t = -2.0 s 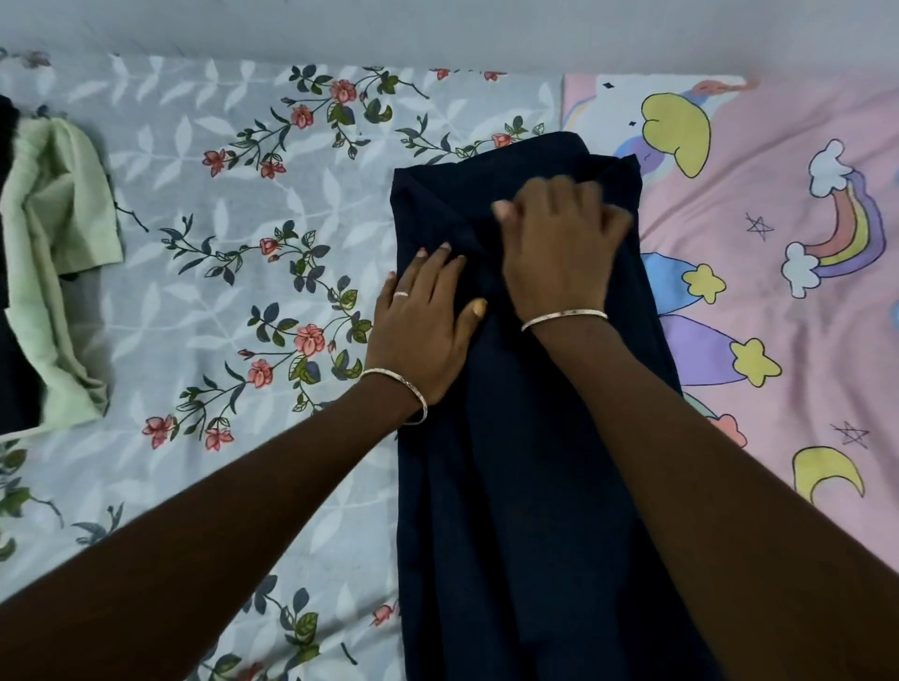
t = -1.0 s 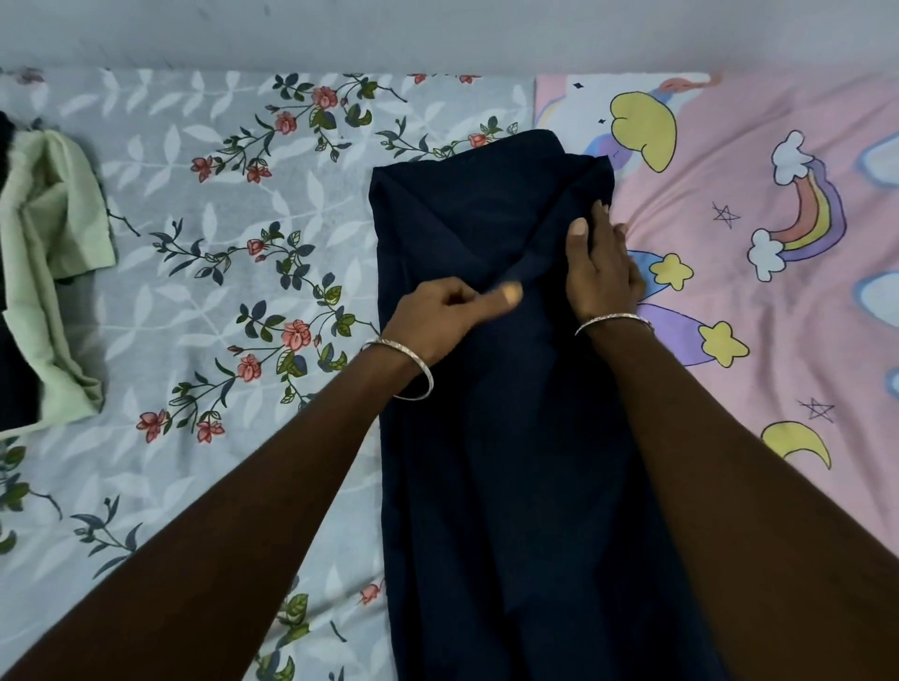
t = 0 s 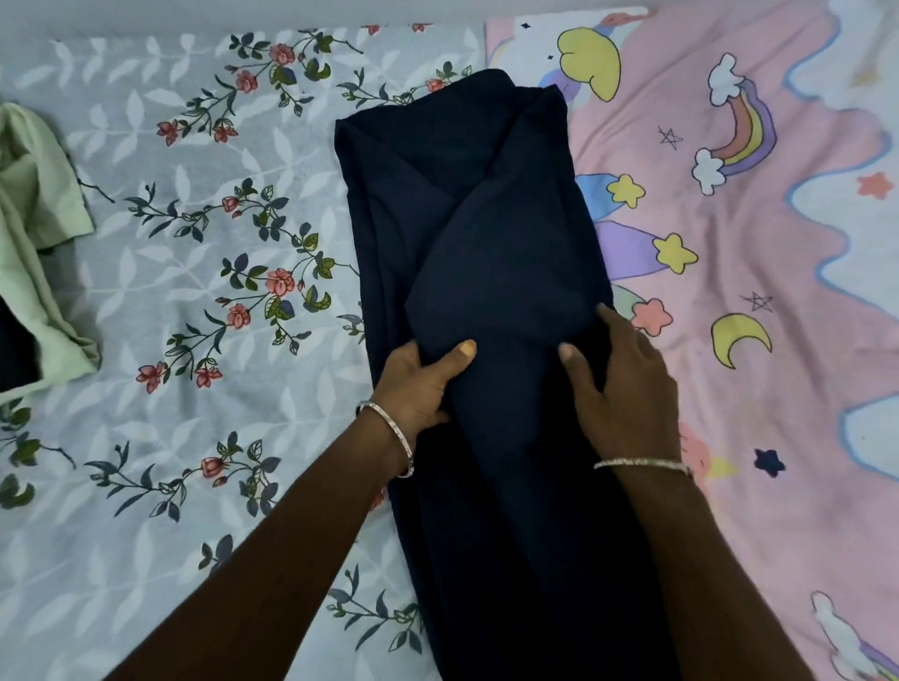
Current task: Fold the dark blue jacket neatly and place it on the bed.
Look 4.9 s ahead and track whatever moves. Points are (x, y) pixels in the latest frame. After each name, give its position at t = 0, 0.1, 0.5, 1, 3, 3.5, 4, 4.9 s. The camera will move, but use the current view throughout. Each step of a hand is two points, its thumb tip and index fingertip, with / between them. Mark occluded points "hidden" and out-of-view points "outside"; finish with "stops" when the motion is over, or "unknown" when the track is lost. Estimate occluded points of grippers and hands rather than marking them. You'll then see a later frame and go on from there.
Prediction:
dark blue jacket: (506, 393) (507, 395) (521, 416) (535, 423) (541, 373) (463, 257) (475, 235) (475, 238)
left hand: (474, 345)/(467, 334) (477, 359)/(472, 358) (525, 477)/(521, 478) (529, 508)/(523, 459) (453, 262)/(537, 315) (353, 66)/(435, 98) (400, 117)/(403, 123) (386, 117)/(391, 141)
right hand: (566, 347)/(601, 309) (584, 375)/(617, 348) (604, 450)/(634, 440) (636, 650)/(636, 618) (680, 465)/(695, 428) unknown

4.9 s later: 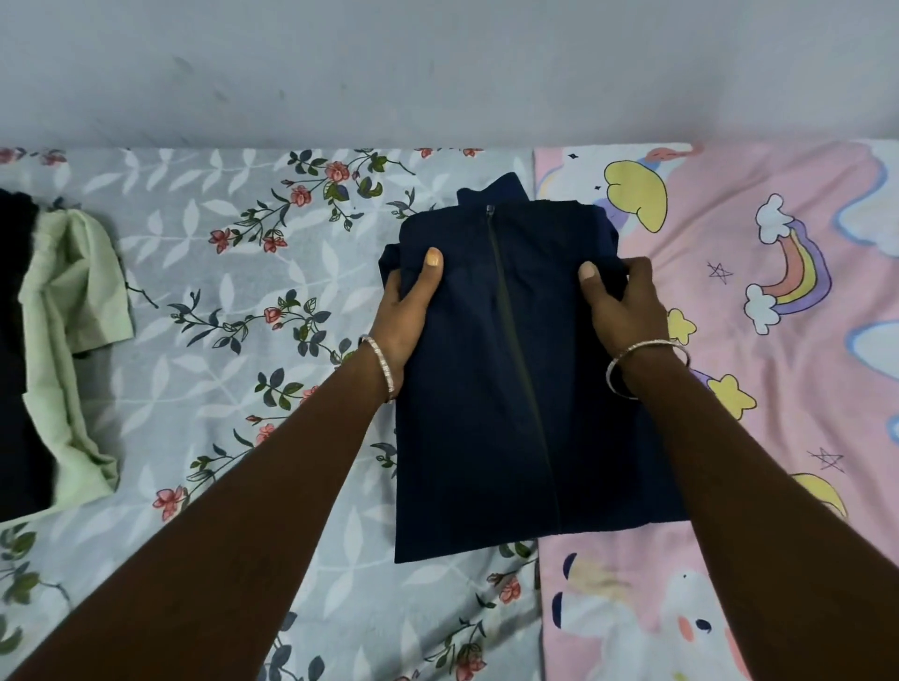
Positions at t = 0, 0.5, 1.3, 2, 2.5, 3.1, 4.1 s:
dark blue jacket: (523, 372) (522, 378) (526, 354) (529, 367) (525, 365) (503, 617) (525, 460)
left hand: (444, 258)/(442, 268) (445, 318)/(469, 316) (442, 273)/(451, 279) (512, 353)/(535, 316) (517, 382)/(546, 343) (381, 481)/(461, 555) (366, 459)/(384, 517)
right hand: (580, 268)/(605, 271) (581, 340)/(570, 292) (600, 291)/(601, 258) (554, 426)/(566, 358) (567, 471)/(522, 415) outside/(524, 679) (574, 327)/(620, 362)

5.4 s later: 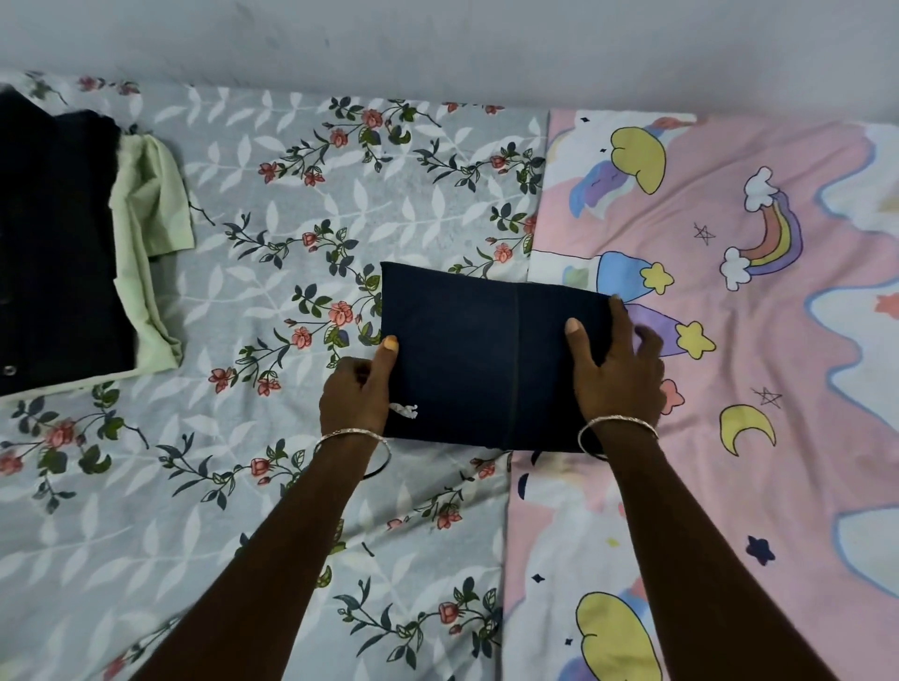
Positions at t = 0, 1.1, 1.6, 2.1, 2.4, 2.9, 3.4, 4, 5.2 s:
dark blue jacket: (503, 362) (274, 279) (259, 264) (281, 303) (213, 274) stops
pale green folded shirt: (140, 260) (140, 260) (140, 260) (140, 260) (140, 260) (153, 255) (112, 236) (65, 224) (44, 219)
left hand: (393, 331)/(389, 372) (205, 166)/(217, 181) (238, 165)/(224, 141) (302, 236)/(301, 191) (95, 188)/(113, 182) outside outside outside outside
right hand: (574, 327)/(615, 309) (302, 342)/(310, 307) (251, 329)/(273, 309) (263, 327)/(302, 329) (146, 319)/(145, 308) (31, 161)/(134, 194) (8, 131)/(33, 131) outside (126, 295)/(162, 261)

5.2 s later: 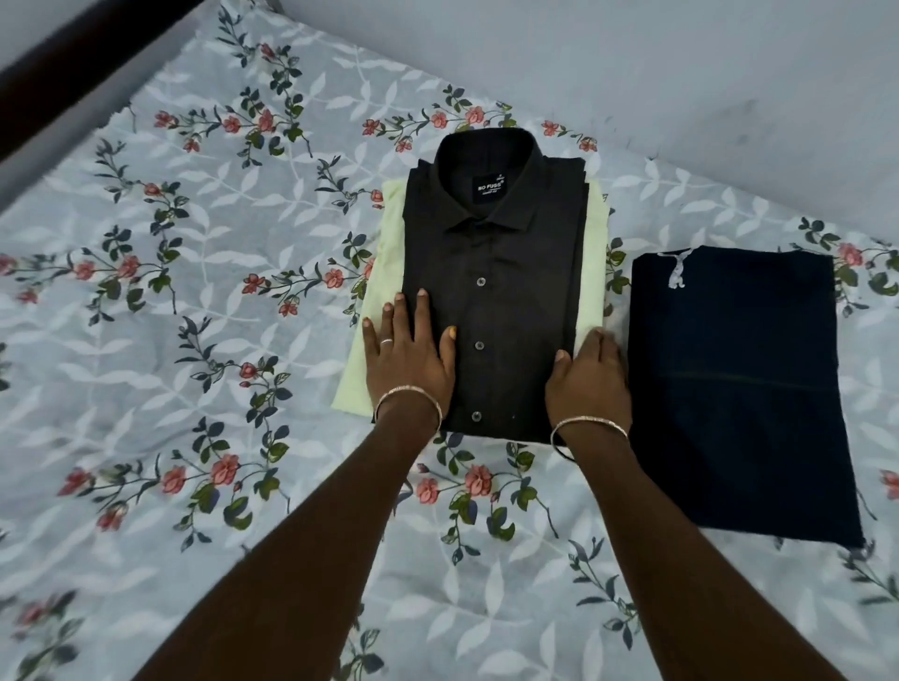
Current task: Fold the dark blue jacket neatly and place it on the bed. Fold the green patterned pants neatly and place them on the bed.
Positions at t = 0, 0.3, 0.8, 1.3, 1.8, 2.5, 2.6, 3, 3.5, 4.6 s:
pale green folded shirt: (593, 288) (612, 332) stops
left hand: (445, 334)/(416, 300) (388, 439)/(357, 423) (353, 613)/(365, 586) unknown
right hand: (564, 360)/(598, 334) (584, 467)/(606, 422) (641, 653)/(610, 633) unknown

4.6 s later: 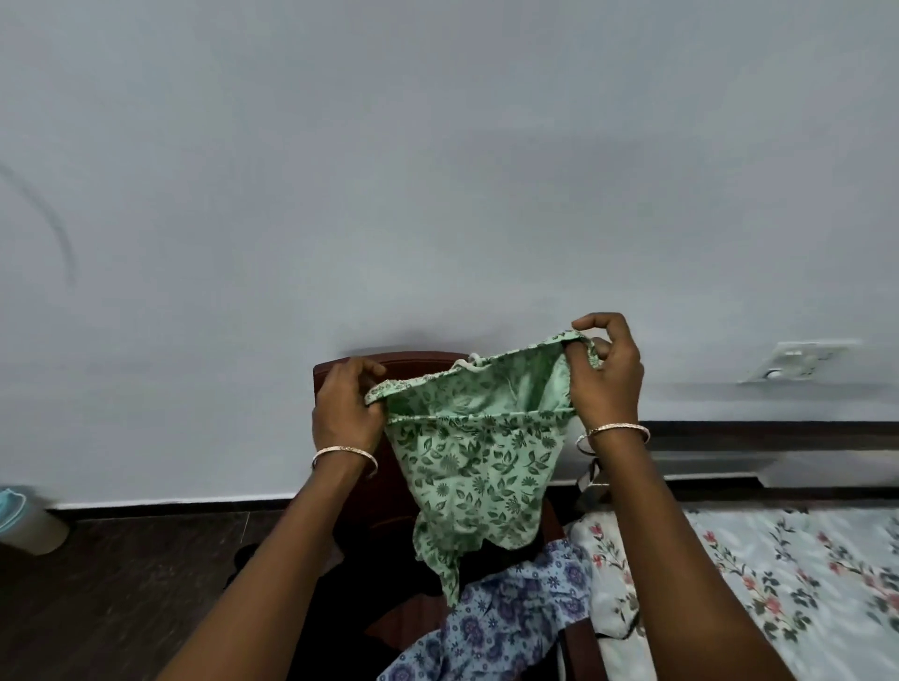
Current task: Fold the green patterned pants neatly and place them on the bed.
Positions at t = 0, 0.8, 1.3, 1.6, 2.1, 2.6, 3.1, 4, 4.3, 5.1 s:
green patterned pants: (475, 463) outside hidden hidden hidden hidden hidden hidden hidden hidden
left hand: (374, 408)/(386, 377) (347, 564)/(352, 584) unknown
right hand: (579, 346)/(578, 332) outside unknown

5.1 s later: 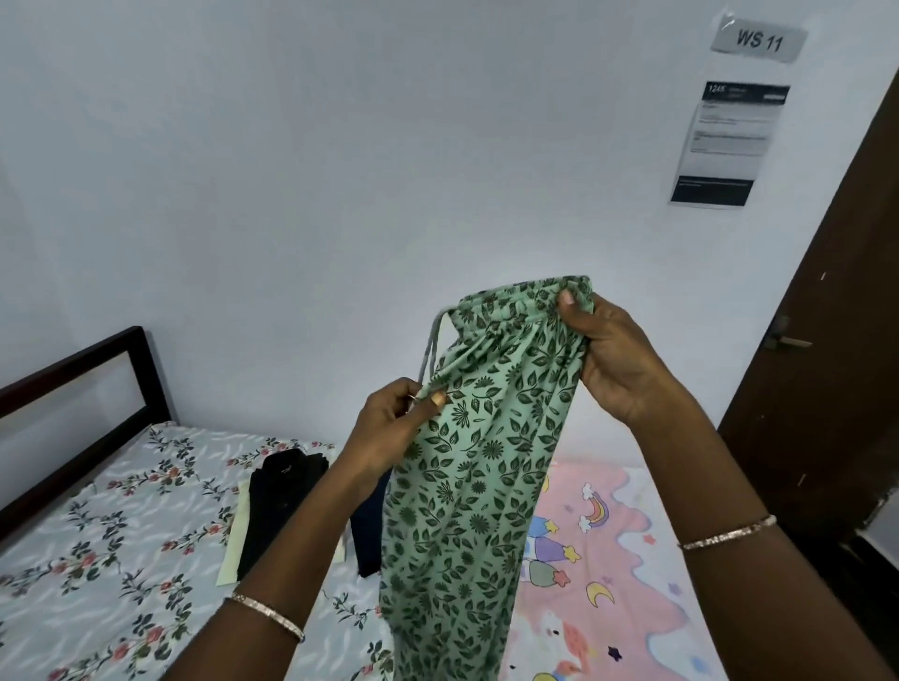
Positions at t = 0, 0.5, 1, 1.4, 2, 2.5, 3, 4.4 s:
green patterned pants: (471, 491) (511, 437) (552, 421) (553, 448) (529, 468) (539, 475) (515, 489) (450, 532)
left hand: (443, 395)/(434, 408) (449, 424)/(440, 433) (491, 417)/(500, 453) (473, 404)/(465, 410) (476, 404)/(457, 396) (504, 477)/(493, 457) (505, 511)/(507, 512) (402, 363)/(455, 385)
right hand: (552, 297)/(540, 299) (582, 236)/(567, 241) (625, 213)/(600, 232) (668, 229)/(643, 241) (677, 241)/(642, 261) (663, 238)/(633, 255) (646, 254)/(619, 269) (485, 464)/(467, 475)

